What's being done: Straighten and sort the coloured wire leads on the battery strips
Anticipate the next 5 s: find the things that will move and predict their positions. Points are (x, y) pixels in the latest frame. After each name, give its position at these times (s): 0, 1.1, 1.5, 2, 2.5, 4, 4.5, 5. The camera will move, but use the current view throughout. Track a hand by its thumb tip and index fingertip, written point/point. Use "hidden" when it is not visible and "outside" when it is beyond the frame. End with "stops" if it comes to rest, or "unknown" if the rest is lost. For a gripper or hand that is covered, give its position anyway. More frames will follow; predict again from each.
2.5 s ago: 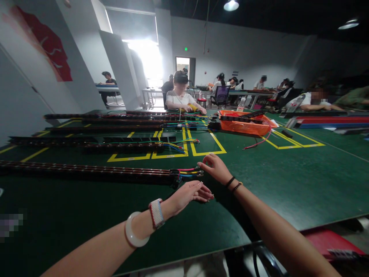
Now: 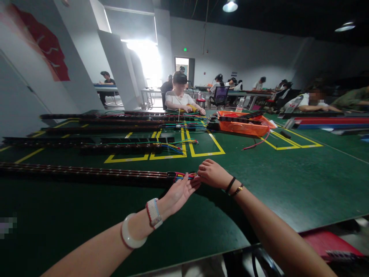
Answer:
left hand: (190, 175)/(196, 176) (189, 175)/(197, 175) (190, 176)/(198, 177) (191, 176)/(201, 181) (191, 176)/(201, 181) (207, 189)/(208, 200) (206, 188)/(209, 199) (196, 176)/(205, 183)
right hand: (196, 177)/(201, 178) (195, 169)/(202, 173) (196, 178)/(204, 182) (195, 173)/(202, 177) (196, 176)/(206, 185) (201, 161)/(200, 164) (188, 182)/(191, 175) (190, 176)/(190, 175)

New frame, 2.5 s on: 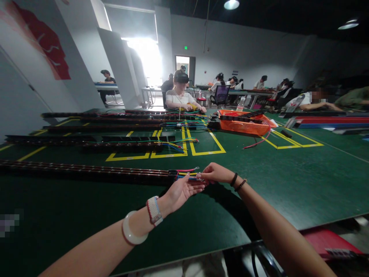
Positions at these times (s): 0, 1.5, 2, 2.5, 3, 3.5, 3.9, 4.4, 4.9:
long black battery strip with red, yellow and blue leads: (85, 172) (85, 172) (85, 172) (85, 172) (85, 172) (85, 172) (85, 172) (90, 169) (68, 171)
left hand: (191, 174)/(202, 179) (207, 187)/(208, 198) (206, 186)/(209, 197) (196, 174)/(205, 181) (196, 175)/(205, 181) (194, 173)/(206, 183) (193, 174)/(206, 186) (193, 171)/(205, 181) (190, 170)/(201, 175)
right hand: (197, 175)/(206, 183) (201, 159)/(200, 163) (189, 180)/(192, 173) (191, 174)/(190, 173) (192, 175)/(189, 174) (193, 176)/(192, 177) stops

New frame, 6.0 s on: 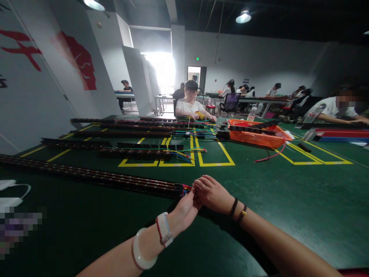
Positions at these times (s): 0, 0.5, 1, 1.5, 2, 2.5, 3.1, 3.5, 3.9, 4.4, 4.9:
left hand: (196, 188)/(199, 187) (196, 184)/(205, 188) (196, 185)/(205, 187) (198, 187)/(208, 191) (199, 186)/(207, 189) (200, 186)/(207, 189) (199, 188)/(209, 195) (199, 189)/(205, 192) (203, 191)/(214, 203) (206, 195)/(215, 209) (208, 196)/(215, 210)
right hand: (197, 195)/(194, 190) (204, 192)/(207, 189) (202, 186)/(208, 189) (200, 174)/(203, 177) (203, 181)/(210, 184) (203, 186)/(212, 192) (202, 186)/(210, 191) (202, 197)/(212, 198) (201, 187)/(211, 192) (201, 187)/(211, 190) (194, 191)/(194, 184)

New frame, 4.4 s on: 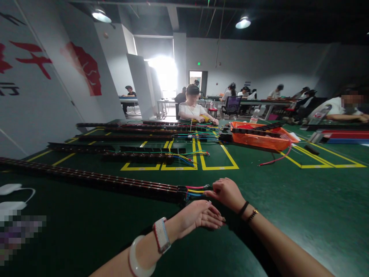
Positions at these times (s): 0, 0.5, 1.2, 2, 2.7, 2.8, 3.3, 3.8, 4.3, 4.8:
long black battery strip with red, yellow and blue leads: (97, 180) (97, 180) (93, 177) (84, 168) (93, 164) (94, 165) (110, 155) (112, 153) (87, 167) (87, 167)
black battery strip with long green wire: (114, 149) (114, 149) (114, 149) (114, 149) (114, 149) (114, 149) (123, 148) (121, 138) (118, 149) (119, 151)
left hand: (210, 201)/(220, 216) (212, 202)/(219, 217) (213, 201)/(220, 217) (156, 165)/(154, 159) (129, 167)/(116, 167) (130, 166)/(116, 166) (133, 162)/(122, 160) (135, 160)/(127, 157) (116, 154)/(130, 150) (104, 144)/(122, 136)
right hand: (205, 192)/(215, 195) (198, 196)/(197, 189) (198, 184)/(201, 182) (199, 166)/(199, 165) (193, 158)/(193, 155) (193, 158)/(193, 156) (193, 155)/(195, 155) (185, 122)/(187, 120) (175, 143)/(176, 144) (179, 179)/(181, 176)

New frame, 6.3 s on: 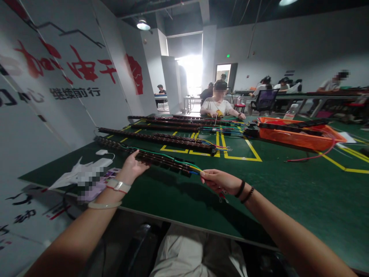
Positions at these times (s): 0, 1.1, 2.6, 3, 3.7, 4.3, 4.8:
black battery strip with long green wire: (141, 156) (147, 154) (146, 149) stops
left hand: (140, 151)/(145, 151) (164, 162)/(168, 160) (215, 170)/(221, 173) (211, 168)/(217, 170) (212, 167)/(219, 168) (212, 167)/(219, 169) (213, 166)/(218, 171)
right hand: (200, 175)/(202, 184) (207, 176)/(211, 181) (214, 175)/(215, 176) (212, 178)/(211, 172) (220, 177)/(217, 175) (231, 186)/(238, 186) (230, 185)/(236, 196)

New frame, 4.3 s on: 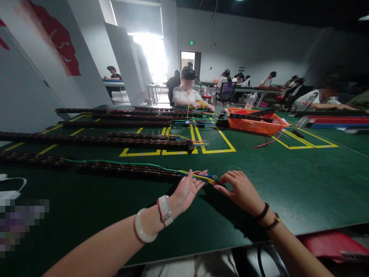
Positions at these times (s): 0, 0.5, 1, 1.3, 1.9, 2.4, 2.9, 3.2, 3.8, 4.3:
right hand: (216, 188)/(222, 185) (216, 190)/(223, 198) (212, 153)/(217, 156) (209, 161)/(217, 166) (213, 186)/(221, 191) (211, 169)/(217, 175) (211, 170)/(218, 175) (212, 172)/(222, 174) (208, 169)/(215, 173) (206, 173)/(214, 176)

